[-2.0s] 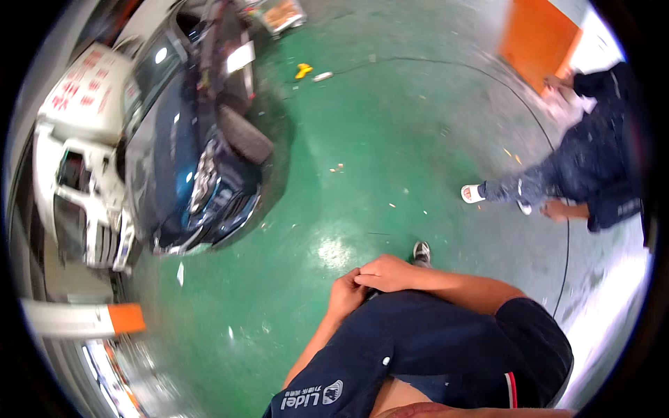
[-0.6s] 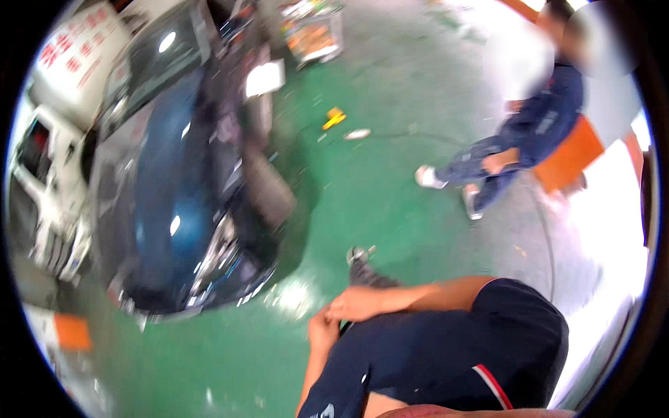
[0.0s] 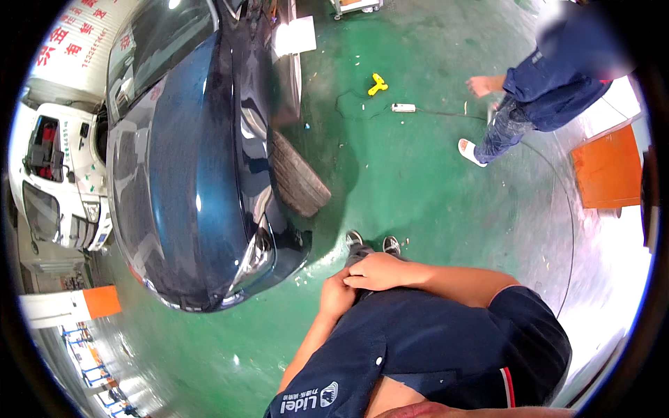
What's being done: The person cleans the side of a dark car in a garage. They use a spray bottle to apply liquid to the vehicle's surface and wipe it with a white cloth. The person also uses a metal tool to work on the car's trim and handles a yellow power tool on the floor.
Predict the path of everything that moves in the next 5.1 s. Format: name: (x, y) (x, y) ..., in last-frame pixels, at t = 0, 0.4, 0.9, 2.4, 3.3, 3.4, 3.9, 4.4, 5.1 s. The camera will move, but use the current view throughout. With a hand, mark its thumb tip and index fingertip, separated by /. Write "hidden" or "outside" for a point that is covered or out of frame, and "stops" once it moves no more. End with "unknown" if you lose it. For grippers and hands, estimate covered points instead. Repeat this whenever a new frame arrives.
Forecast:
orange pen-shaped tool with metal tip: hidden (345, 190) (340, 136) hidden (273, 16) (273, 15) stops
left hand: (354, 278)/(357, 273) (350, 195)/(344, 197) (346, 147)/(342, 147) (307, 43)/(306, 45) (276, 14)/(273, 18) (275, 13)/(272, 16) stops
right hand: (349, 283)/(356, 280) (347, 177)/(359, 191) (330, 133)/(342, 141) (297, 31)/(305, 38) outside outside outside outside outside

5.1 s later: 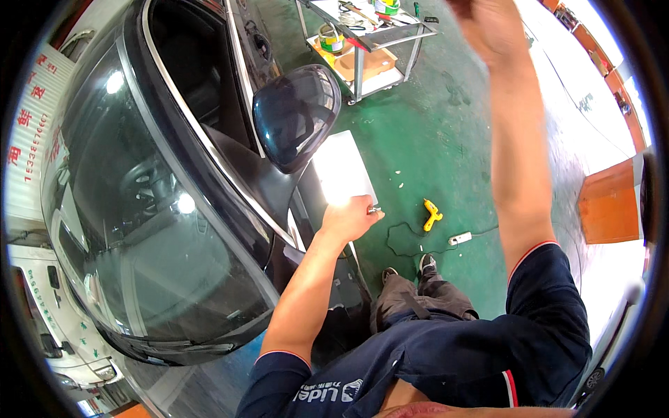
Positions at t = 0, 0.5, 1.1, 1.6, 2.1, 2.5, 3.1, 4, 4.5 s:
orange pen-shaped tool with metal tip: (373, 209) (380, 216) (397, 253) (397, 254) (393, 261) stops
left hand: (382, 215)/(366, 211) (388, 222)/(373, 215) (399, 257)/(387, 252) (397, 259)/(386, 255) (390, 263)/(380, 257) (393, 265)/(381, 259) (395, 268)/(381, 263) stops
right hand: outside (443, 242)/(443, 221) (466, 272)/(463, 271) (416, 236)/(415, 230) (330, 190)/(329, 177) (340, 192)/(340, 195) (343, 173)/(337, 174) (503, 245)/(511, 239) (469, 322)/(471, 324)

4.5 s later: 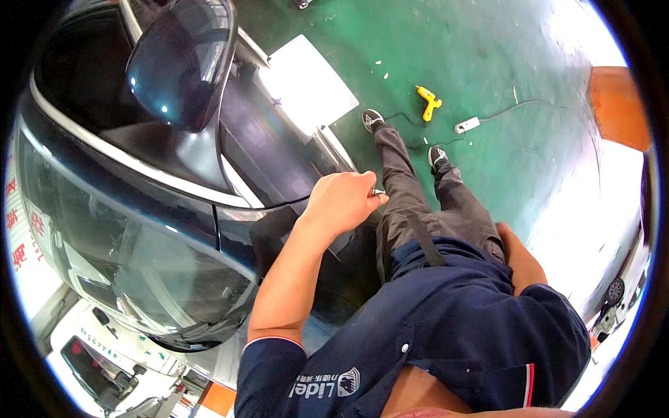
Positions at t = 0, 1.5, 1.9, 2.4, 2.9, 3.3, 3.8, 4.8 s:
orange pen-shaped tool with metal tip: (376, 192) (375, 156) (361, 146) (360, 135) (359, 152) (363, 155) (371, 151) (337, 139)
left hand: (385, 198)/(362, 193) (388, 161)/(367, 165) (373, 152)/(352, 154) (375, 138)/(349, 144) (381, 155)/(346, 165) (385, 156)/(353, 168) (383, 152)/(363, 158) (361, 136)/(334, 149)
right hand: (488, 226)/(491, 228) (347, 120)/(341, 114) (291, 90)/(286, 80) (293, 98)/(286, 90) (299, 111)/(293, 99) (297, 107)/(296, 94) (301, 108)/(289, 94) (461, 157)/(456, 154)

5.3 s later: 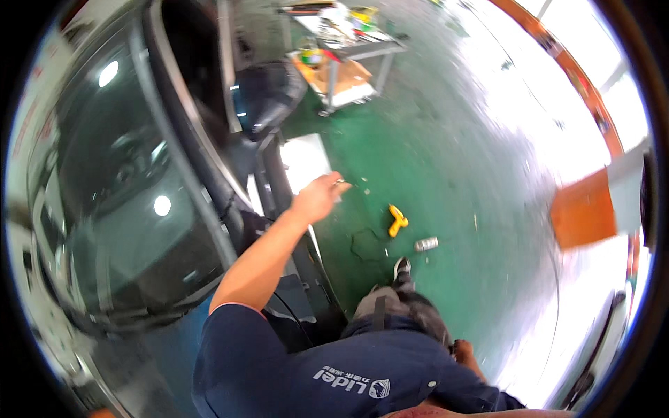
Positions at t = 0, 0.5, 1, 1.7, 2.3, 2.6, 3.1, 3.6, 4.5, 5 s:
orange pen-shaped tool with metal tip: (340, 182) (384, 254) (434, 321) (431, 345) (427, 339) (433, 343) (434, 346) hidden hidden hidden
left hand: (345, 187)/(340, 181) (392, 261)/(379, 264) (435, 331)/(437, 316) (428, 349)/(425, 341) (425, 341)/(425, 337) (431, 345)/(427, 339) (431, 348)/(428, 342) (430, 346)/(430, 344) (433, 349)/(431, 347) (439, 351)/(439, 349)
right hand: (453, 346)/(454, 346) (414, 380)/(415, 380) (459, 333)/(453, 330) (446, 345)/(445, 344) (438, 341)/(430, 349) (445, 347)/(440, 356) (444, 346)/(438, 356) (443, 344)/(438, 349) (445, 348)/(437, 346) (440, 341)/(434, 343)

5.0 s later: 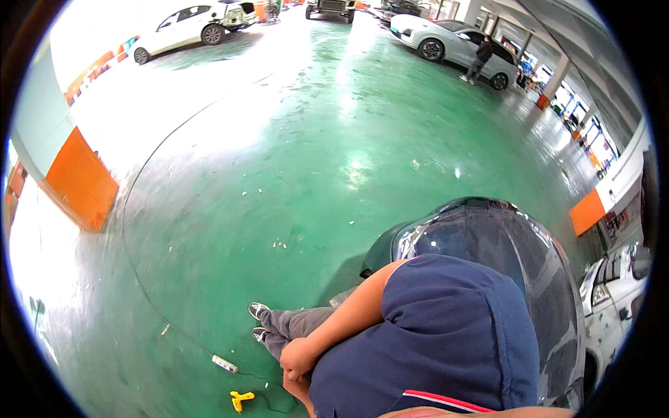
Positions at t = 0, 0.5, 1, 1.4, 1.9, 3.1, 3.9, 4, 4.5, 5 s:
orange pen-shaped tool with metal tip: hidden hidden (303, 377) hidden hidden outside outside outside hidden hidden
left hand: (296, 356)/(294, 353) (294, 361)/(291, 357) (309, 371)/(309, 372) (302, 384)/(312, 392) (306, 383)/(307, 384) outside outside outside outside outside
right hand: (293, 378)/(297, 370) (297, 379)/(301, 372) (276, 375)/(290, 365) (281, 366)/(292, 357) (295, 390)/(298, 378) outside outside outside unknown

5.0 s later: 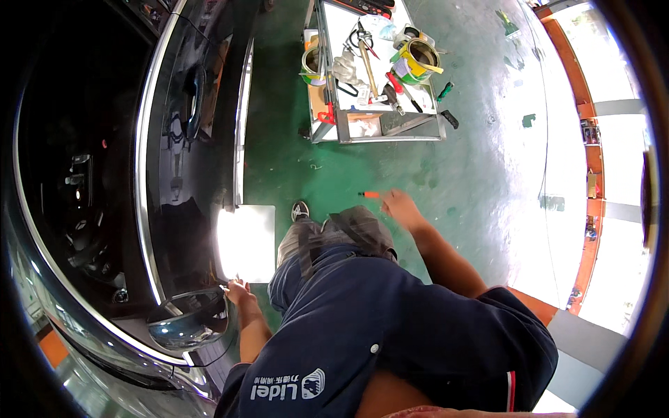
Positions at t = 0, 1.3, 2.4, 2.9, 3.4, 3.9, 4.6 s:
orange pen-shaped tool with metal tip: (371, 194) (356, 104) stops
small yellow-orange flat tool: hidden hidden hidden hidden hidden (412, 209) (374, 121)
left hand: (230, 279)/(229, 279) (263, 253)/(262, 254) (346, 182)/(348, 183) (396, 225)/(390, 230) (405, 211)/(397, 211) (255, 119)/(246, 113) (131, 78)/(113, 85)
right hand: (381, 196)/(386, 205) (373, 160)/(370, 164) (395, 236)/(394, 235) (400, 245)/(399, 251) (408, 233)/(407, 234) (419, 211)/(414, 210) (378, 125)/(374, 125)

